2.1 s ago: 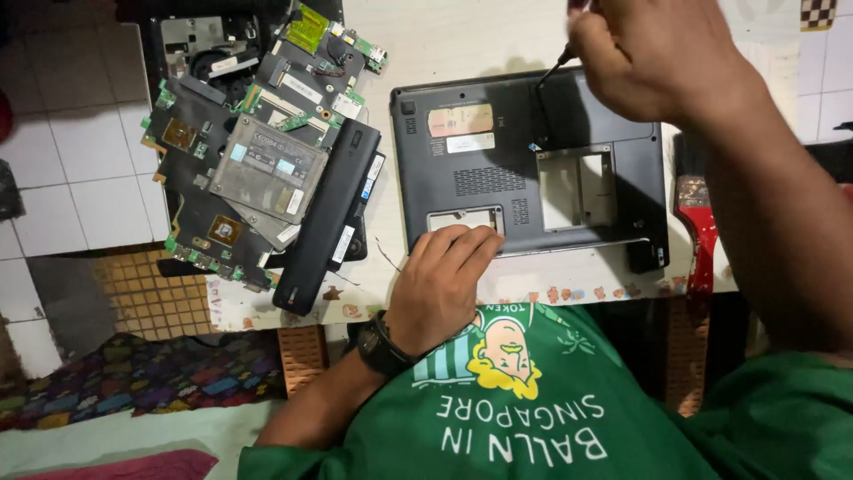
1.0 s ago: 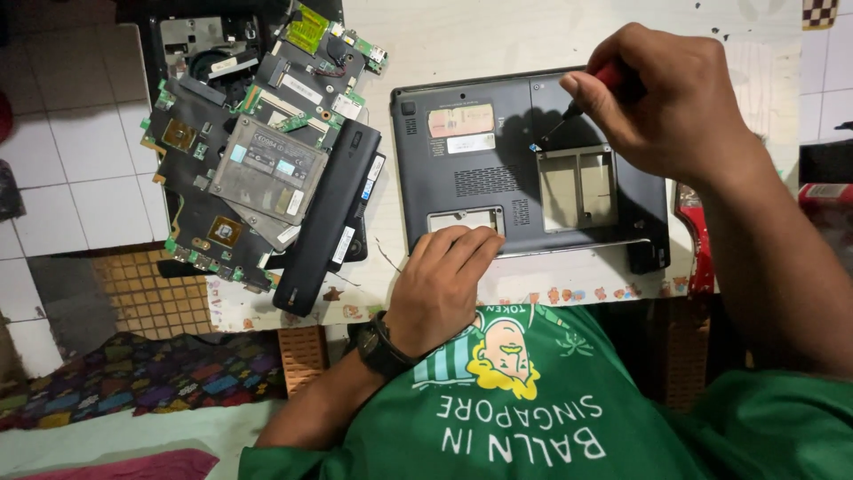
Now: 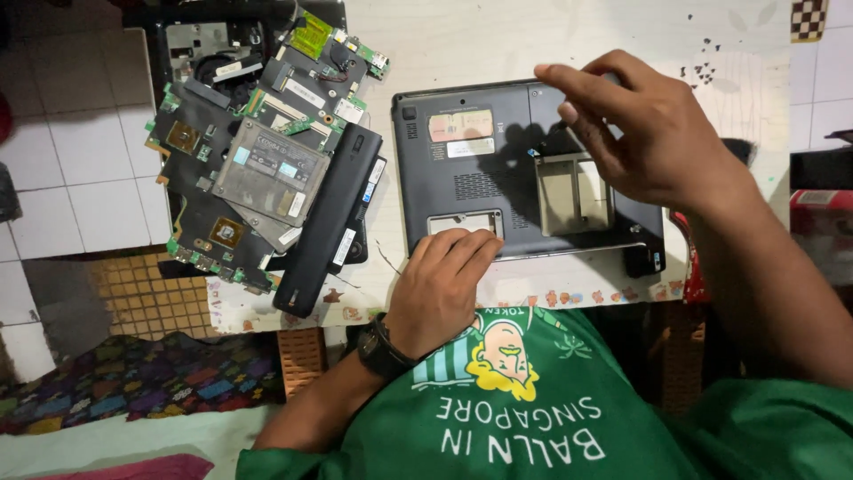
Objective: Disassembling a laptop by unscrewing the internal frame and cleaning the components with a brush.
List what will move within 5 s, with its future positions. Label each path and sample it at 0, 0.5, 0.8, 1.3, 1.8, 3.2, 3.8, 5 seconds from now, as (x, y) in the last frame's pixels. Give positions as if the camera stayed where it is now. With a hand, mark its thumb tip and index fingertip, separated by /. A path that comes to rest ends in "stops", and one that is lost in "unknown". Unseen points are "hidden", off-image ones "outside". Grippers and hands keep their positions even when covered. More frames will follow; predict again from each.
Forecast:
red-handled screwdriver: (576, 123) (568, 123) (572, 122) (568, 120) (569, 114) (568, 117) (568, 112) (584, 56)
right hand: (571, 113)/(545, 67) (569, 97)/(566, 58) (558, 117)/(564, 82) (564, 119)/(561, 91) (581, 110)/(581, 87) (563, 100)/(568, 75) (570, 96)/(569, 67) (602, 28)/(607, 7)

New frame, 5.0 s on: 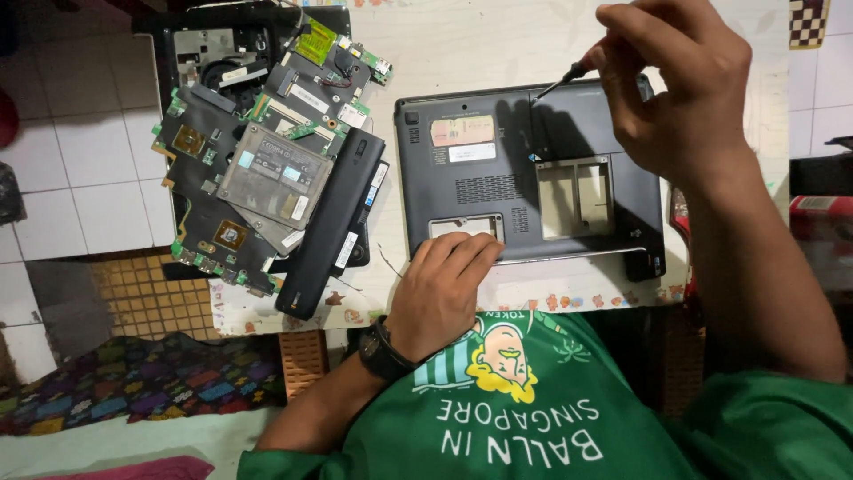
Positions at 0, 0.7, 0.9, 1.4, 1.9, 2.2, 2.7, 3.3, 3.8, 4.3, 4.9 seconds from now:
red-handled screwdriver: (584, 65) (584, 69) (583, 68) (588, 60) (574, 59) (576, 60) (578, 59) (570, 71) (574, 67) (564, 82) (565, 51)
right hand: (601, 39)/(606, 19) (594, 47)/(600, 30) (599, 43)/(602, 31) (606, 31)/(607, 23) (574, 55)/(566, 28) (604, 55)/(564, 26) (609, 34)/outside (590, 46)/outside (549, 53)/outside (556, 28)/outside (583, 59)/(557, 2)

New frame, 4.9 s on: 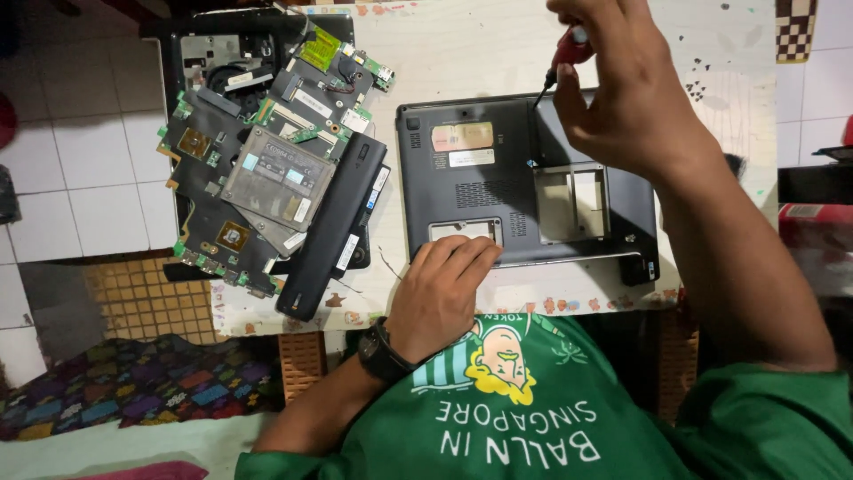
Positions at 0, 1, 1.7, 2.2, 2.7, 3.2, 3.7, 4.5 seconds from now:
red-handled screwdriver: (562, 60) (566, 72) (565, 76) (568, 81) (577, 77) (656, 64) (656, 133) (728, 115)
left hand: (463, 273)/(497, 248) (465, 272)/(498, 248) (464, 272)/(497, 248) (465, 272)/(498, 249) (465, 273)/(497, 248) (470, 285)/(501, 251) (515, 261)/(515, 212) (541, 175)/(526, 108)
right hand: (580, 68)/(555, 14) (564, 48)/(566, 39) (581, 44)/(572, 18) (577, 49)/outside (557, 60)/outside (643, 60)/(656, 32) (685, 109)/(665, 117) (717, 122)/(719, 101)

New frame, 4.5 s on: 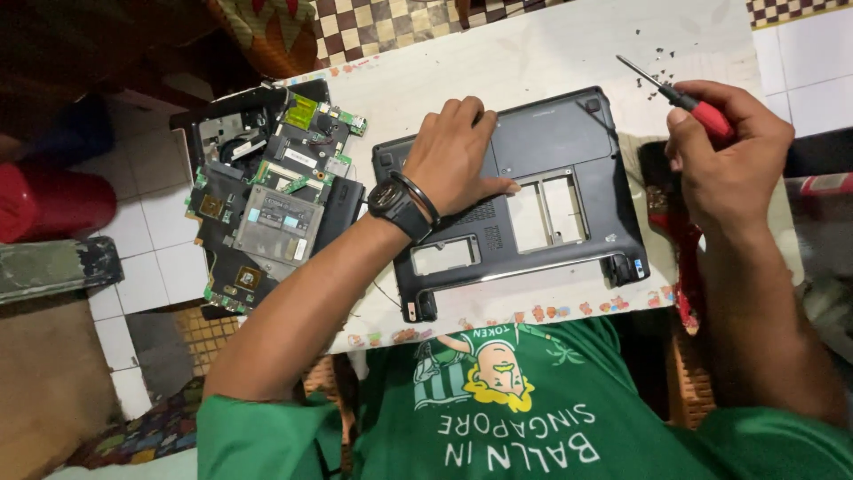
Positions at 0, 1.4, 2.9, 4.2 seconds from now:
red-handled screwdriver: (684, 103) (653, 117) (608, 146) (532, 151)
left hand: (517, 188)/(490, 128) (516, 182)/(486, 135) (505, 184)/(502, 115) (489, 177)/(495, 111)
right hand: (673, 111)/(672, 90) (645, 125)/(646, 104) (596, 149)/(607, 136) (521, 158)/(526, 130)

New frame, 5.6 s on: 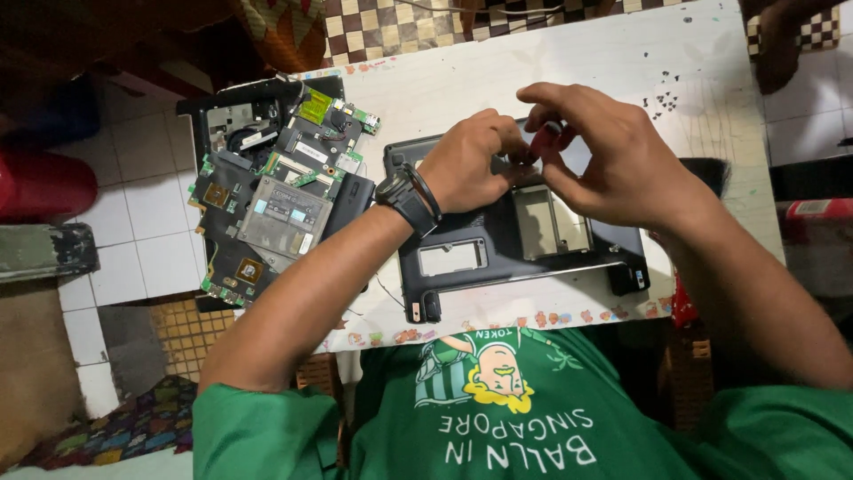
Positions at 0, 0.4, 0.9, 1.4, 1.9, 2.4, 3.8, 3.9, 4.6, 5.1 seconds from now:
red-handled screwdriver: (541, 144) (544, 137) (543, 80) (538, 76) (533, 88) (526, 87) (535, 95) (552, 87) (671, 96) (702, 114)
dark gray laptop cover panel: (545, 150) (545, 150) (545, 150) (545, 150) (545, 150) (545, 150) (545, 150) (545, 150) (560, 142) (559, 138)
left hand: (528, 170)/(525, 160) (518, 163)/(517, 157) (541, 124)/(515, 119) (532, 117)/(521, 110) (529, 120)/(518, 115) (506, 123)/(517, 114) (528, 124)/(514, 110) (536, 146)/(514, 103) (525, 187)/(490, 142) (525, 184)/(494, 134)
right hand: (544, 154)/(523, 94) (535, 140)/(528, 103) (537, 88)/(536, 53) (534, 80)/(532, 50) (535, 82)/(525, 56) (514, 90)/(529, 66) (544, 102)/(511, 60) (563, 90)/(533, 44) (682, 81)/(687, 41) (722, 89)/(716, 49)

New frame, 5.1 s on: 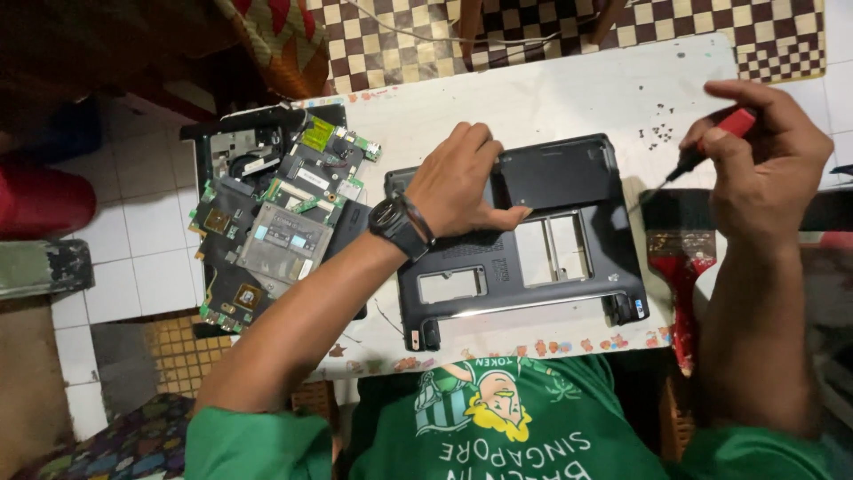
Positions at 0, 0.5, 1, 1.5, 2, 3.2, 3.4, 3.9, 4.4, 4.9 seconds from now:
red-handled screwdriver: (696, 151) (656, 203) hidden hidden hidden hidden hidden (628, 267) (619, 263) (644, 327)
dark gray laptop cover panel: (557, 175) (557, 179) (578, 207) (527, 196) (523, 205) (511, 200) (502, 205) (506, 266) (504, 258) (487, 270)
red-handled paintbrush: (681, 253) (681, 253) (681, 253) (681, 253) (701, 254) (595, 264) (567, 375) (557, 237) (550, 223) (471, 342)
left hand: (523, 213)/(493, 164) (513, 223)/(490, 178) (525, 274)/(530, 194) (489, 228)/(488, 225) (495, 239)/(497, 215) (474, 234)/(476, 246) (463, 230)/(458, 244) (470, 224)/(484, 234) (485, 240)/(484, 269) (467, 242)/(483, 240)
right hand: (714, 128)/(707, 90) (615, 228)/(607, 159) (645, 206)/(636, 188) (673, 283)/(714, 243) (697, 306)/(727, 264) (637, 331)/(616, 271) (679, 369)/(610, 341) (568, 274)/(579, 269) (582, 249)/(577, 248) (594, 306)/(575, 291)

